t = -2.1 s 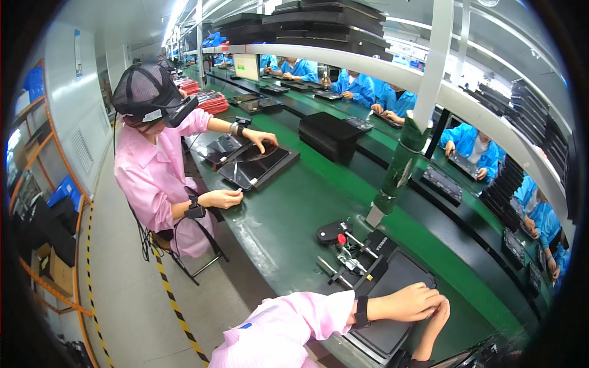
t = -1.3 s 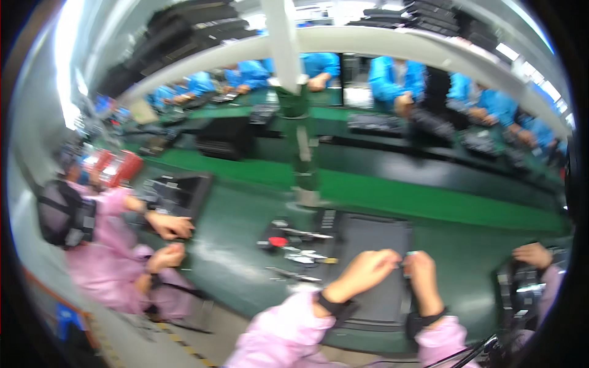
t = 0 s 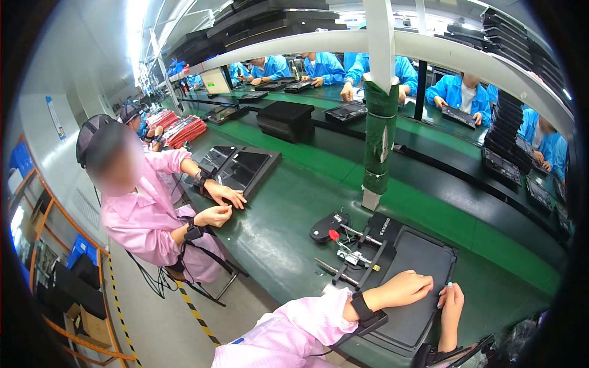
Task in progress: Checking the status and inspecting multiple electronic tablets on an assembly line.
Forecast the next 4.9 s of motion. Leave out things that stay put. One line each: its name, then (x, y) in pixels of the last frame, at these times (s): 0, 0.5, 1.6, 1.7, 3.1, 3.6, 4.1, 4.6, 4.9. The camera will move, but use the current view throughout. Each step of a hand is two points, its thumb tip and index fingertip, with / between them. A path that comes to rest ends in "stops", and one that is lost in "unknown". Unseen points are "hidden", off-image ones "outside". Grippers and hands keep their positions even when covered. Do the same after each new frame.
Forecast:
right hand: (451, 283)/(444, 295) (450, 283)/(443, 294) (447, 283)/(439, 294) (447, 282)/(439, 294) (447, 283)/(440, 294) (446, 283)/(439, 295) (439, 284)/(431, 291) stops

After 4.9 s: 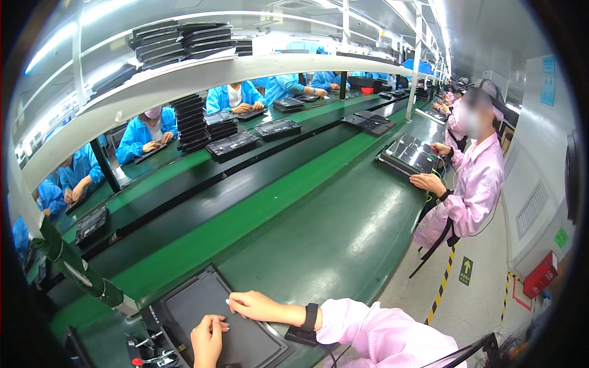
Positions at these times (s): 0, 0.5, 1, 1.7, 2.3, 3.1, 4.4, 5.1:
left hand: (217, 319)/(223, 320) (216, 320)/(222, 320) (226, 324)/(223, 318) (225, 325)/(218, 321) (231, 317)/(225, 307) (229, 321)/(225, 312) (229, 322)/(228, 316) (229, 322)/(229, 317)
right hand: (229, 301)/(236, 309) (228, 302)/(234, 309) (225, 313)/(236, 312) (226, 321)/(237, 317) (245, 297)/(243, 301) (237, 294)/(245, 311) (236, 293)/(242, 313) (252, 306)/(248, 300)

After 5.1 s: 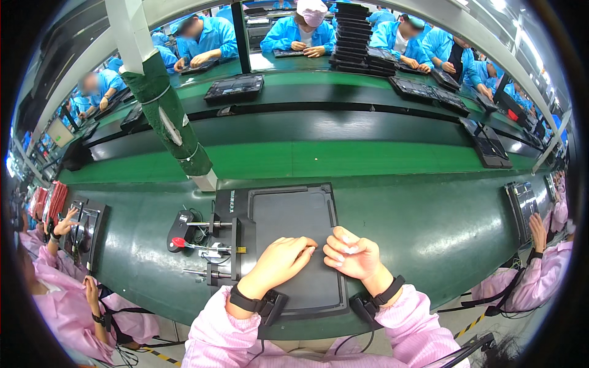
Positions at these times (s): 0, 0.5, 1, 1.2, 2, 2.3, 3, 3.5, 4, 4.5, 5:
right hand: (351, 249)/(350, 241) (357, 246)/(355, 242) (333, 241)/(346, 201) (330, 241)/(348, 203) (344, 246)/(342, 217) (366, 220)/(360, 234) (363, 231)/(359, 236) (361, 230)/(364, 237) (364, 226)/(368, 235) (368, 221)/(369, 228) (365, 223)/(367, 230)

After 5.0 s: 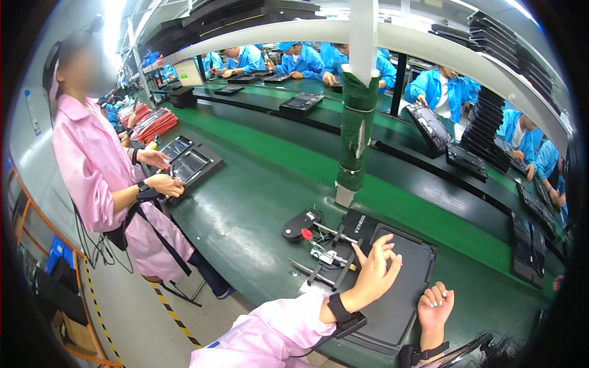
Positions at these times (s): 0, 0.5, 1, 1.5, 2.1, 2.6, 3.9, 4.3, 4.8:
left hand: (397, 256)/(390, 242) (407, 292)/(418, 278) (402, 298)/(410, 288) (402, 296)/(409, 290) (395, 291)/(404, 287) (393, 294)/(403, 290) (409, 303)/(413, 298) (411, 297)/(409, 294) (412, 304)/(414, 298)
right hand: (446, 289)/(445, 295) (438, 287)/(439, 280) (412, 293)/(412, 288) (405, 291)/(402, 290) (409, 289)/(397, 298) (402, 292)/(380, 307) (412, 297)/(400, 310) (412, 298)/(399, 308) (414, 297)/(408, 295)

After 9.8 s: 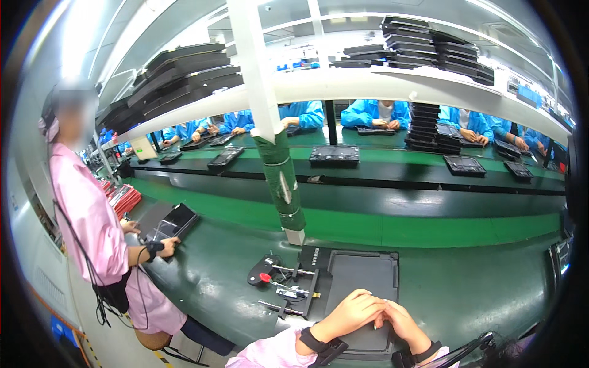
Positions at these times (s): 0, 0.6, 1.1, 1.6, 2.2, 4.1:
left hand: (379, 312)/(385, 303) (381, 311)/(385, 303) (380, 310)/(384, 304) (377, 312)/(380, 307) (372, 313)/(374, 308) (285, 359)/(287, 344)
right hand: (387, 303)/(375, 311) (386, 306)/(375, 311) (385, 306)/(374, 312) (378, 305)/(368, 315) (372, 307)/(363, 316) (542, 290)/(539, 291)

